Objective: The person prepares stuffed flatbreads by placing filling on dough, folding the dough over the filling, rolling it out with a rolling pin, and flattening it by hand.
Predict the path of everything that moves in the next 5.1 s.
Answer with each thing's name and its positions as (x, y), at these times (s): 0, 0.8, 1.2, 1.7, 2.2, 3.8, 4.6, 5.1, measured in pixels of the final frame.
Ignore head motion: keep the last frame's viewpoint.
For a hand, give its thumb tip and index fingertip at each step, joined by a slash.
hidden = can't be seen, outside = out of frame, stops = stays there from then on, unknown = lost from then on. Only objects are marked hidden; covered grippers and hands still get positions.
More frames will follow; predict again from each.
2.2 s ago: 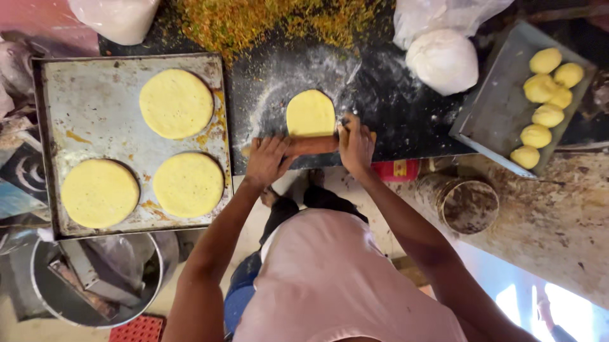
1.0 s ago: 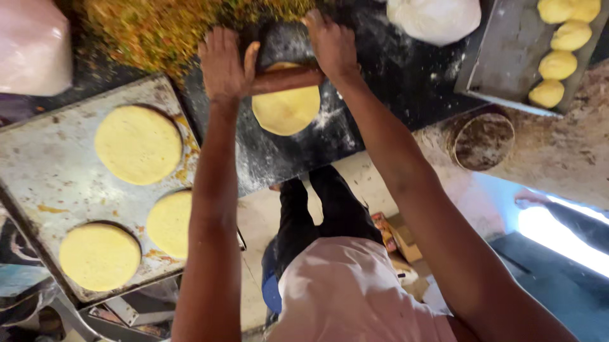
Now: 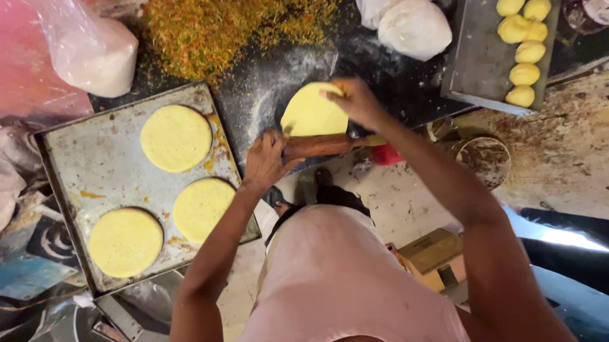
wooden rolling pin: (314, 146) (325, 187) (318, 107) (312, 100) (323, 176) (326, 132) (347, 167) (361, 189)
yellow flatbread dough: (314, 112) (293, 92) (315, 96) (311, 98) (311, 115) (309, 94) (297, 78) (311, 93)
left hand: (301, 162)/(284, 131) (310, 197)/(297, 173) (304, 116)/(287, 103) (300, 107)/(273, 91) (307, 189)/(299, 173) (310, 146)/(293, 133) unknown
right hand: (322, 97)/(321, 94) (308, 73)/(305, 66) (345, 84)/(344, 81) (344, 71)/(342, 65) (317, 96)/(321, 85) (362, 112)/(359, 108) (332, 62)/(336, 53) (308, 85)/(309, 74)

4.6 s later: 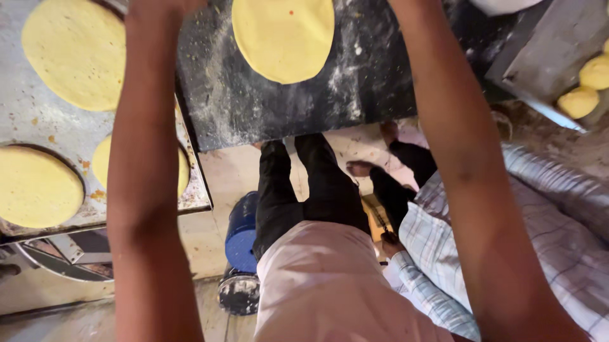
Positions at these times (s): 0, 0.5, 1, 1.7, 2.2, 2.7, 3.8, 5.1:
wooden rolling pin: (330, 187) (340, 217) (350, 217) (248, 117) (319, 71) (324, 36) (474, 37) (474, 37)
yellow flatbread dough: (283, 30) (301, 73) (335, 84) (318, 94) (314, 79) (314, 83) (320, 60) (235, 170)
right hand: (340, 18)/(351, 4) (300, 65)/(304, 49) (396, 84)/(396, 76) (350, 148)/(351, 142) (371, 29)/(374, 24) outside outside (323, 115)/(336, 59)

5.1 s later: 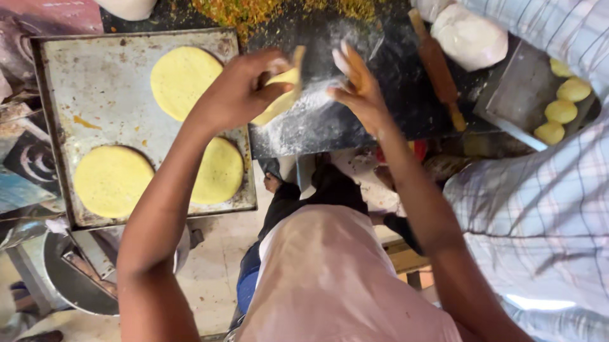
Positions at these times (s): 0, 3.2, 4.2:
yellow flatbread dough: (280, 91) (319, 82) (319, 82)
handful of vegetable filling: hidden outside (323, 74)
left hand: (289, 90)/(289, 75) (282, 57)/(272, 32) (297, 59)/(311, 45)
right hand: (335, 95)/(346, 59) outside (319, 78)/(318, 49)

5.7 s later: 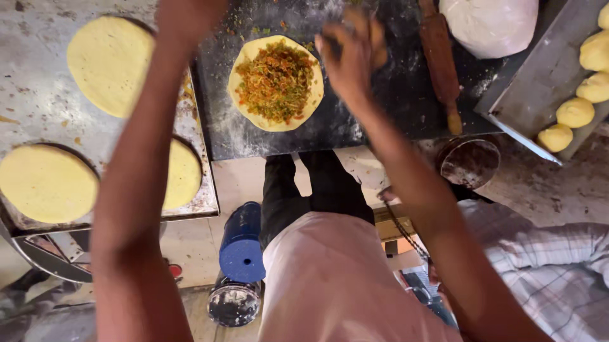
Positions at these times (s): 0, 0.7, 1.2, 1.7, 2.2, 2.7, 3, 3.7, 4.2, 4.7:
yellow flatbread dough: (276, 84) (280, 95) (272, 93) (272, 89) (271, 75) (265, 63) (267, 62) (274, 61) (274, 77) (272, 83)
handful of vegetable filling: (275, 83) (277, 101) (268, 102) (267, 83) (260, 49) (258, 32) (256, 41) (274, 41) (264, 98) (260, 104)
left hand: (242, 35)/(230, 23) (245, 96)/(248, 96) (251, 87)/(251, 86) (269, 94)/(269, 80) (265, 79)/(262, 68) (258, 63)/(253, 53) (255, 60)/(250, 48) (259, 65)/(261, 51) (263, 68)/(268, 51) (262, 68)/(265, 59)
right hand: (319, 53)/(327, 42) (315, 91)/(314, 81) (291, 95)/(291, 87) (275, 90)/(272, 77) (268, 51)/(253, 31) (285, 34)/(258, 28) (247, 15)/(234, 20) (280, 20)/(271, 14) (300, 60)/(278, 55) (290, 66)/(275, 42)

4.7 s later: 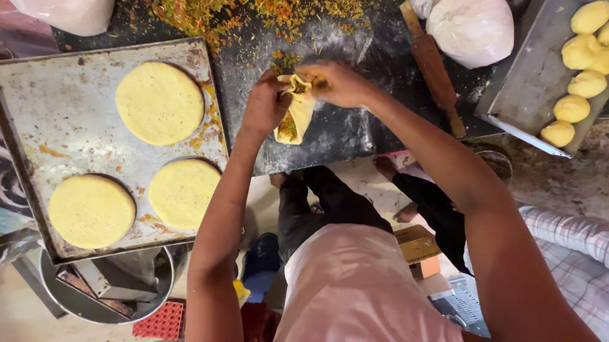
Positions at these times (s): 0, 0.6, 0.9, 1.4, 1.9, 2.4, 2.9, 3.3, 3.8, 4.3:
yellow flatbread dough: (295, 109) (294, 115) (295, 117) (288, 124) (293, 135) (296, 136) (307, 133) (311, 131) (307, 128) (302, 125)
handful of vegetable filling: (287, 125) (290, 129) (294, 132) (289, 138) (305, 134) (310, 132) (314, 126) hidden hidden hidden
left hand: (288, 96)/(290, 88) (288, 96)/(286, 93) (289, 97)/(291, 91) (275, 111)/(281, 90) (286, 141)/(278, 116) (284, 140)/(281, 116) (298, 133)/(305, 106) (301, 130)/(310, 114) (299, 133)/(310, 119) (298, 131)/(309, 109)
right hand: (312, 94)/(299, 74) (303, 94)/(295, 89) (297, 105)/(295, 97) (289, 112)/(285, 105) (301, 124)/(300, 116) (315, 113)/(314, 95) (318, 123)/(313, 113) (332, 128)/(328, 116) (324, 140)/(321, 121) (309, 130)/(309, 120)

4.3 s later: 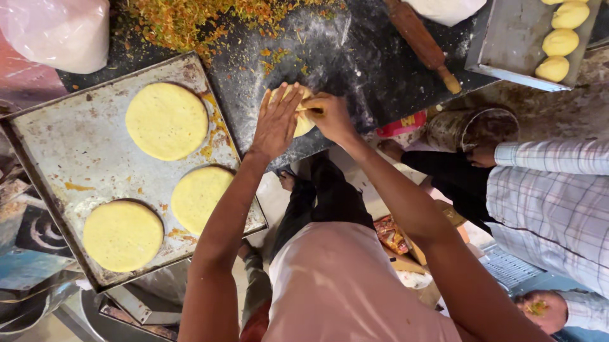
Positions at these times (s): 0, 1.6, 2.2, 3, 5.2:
yellow flatbread dough: (298, 111) (296, 110) (218, 118) (240, 134) (256, 119)
left hand: (295, 118)/(301, 93) (277, 122)/(250, 92) (197, 126)/(205, 107) (214, 136)/(230, 118) (219, 105)/(257, 95)
right hand: (306, 115)/(305, 106) (306, 106)/(301, 100) (242, 46)/(265, 18) outside outside

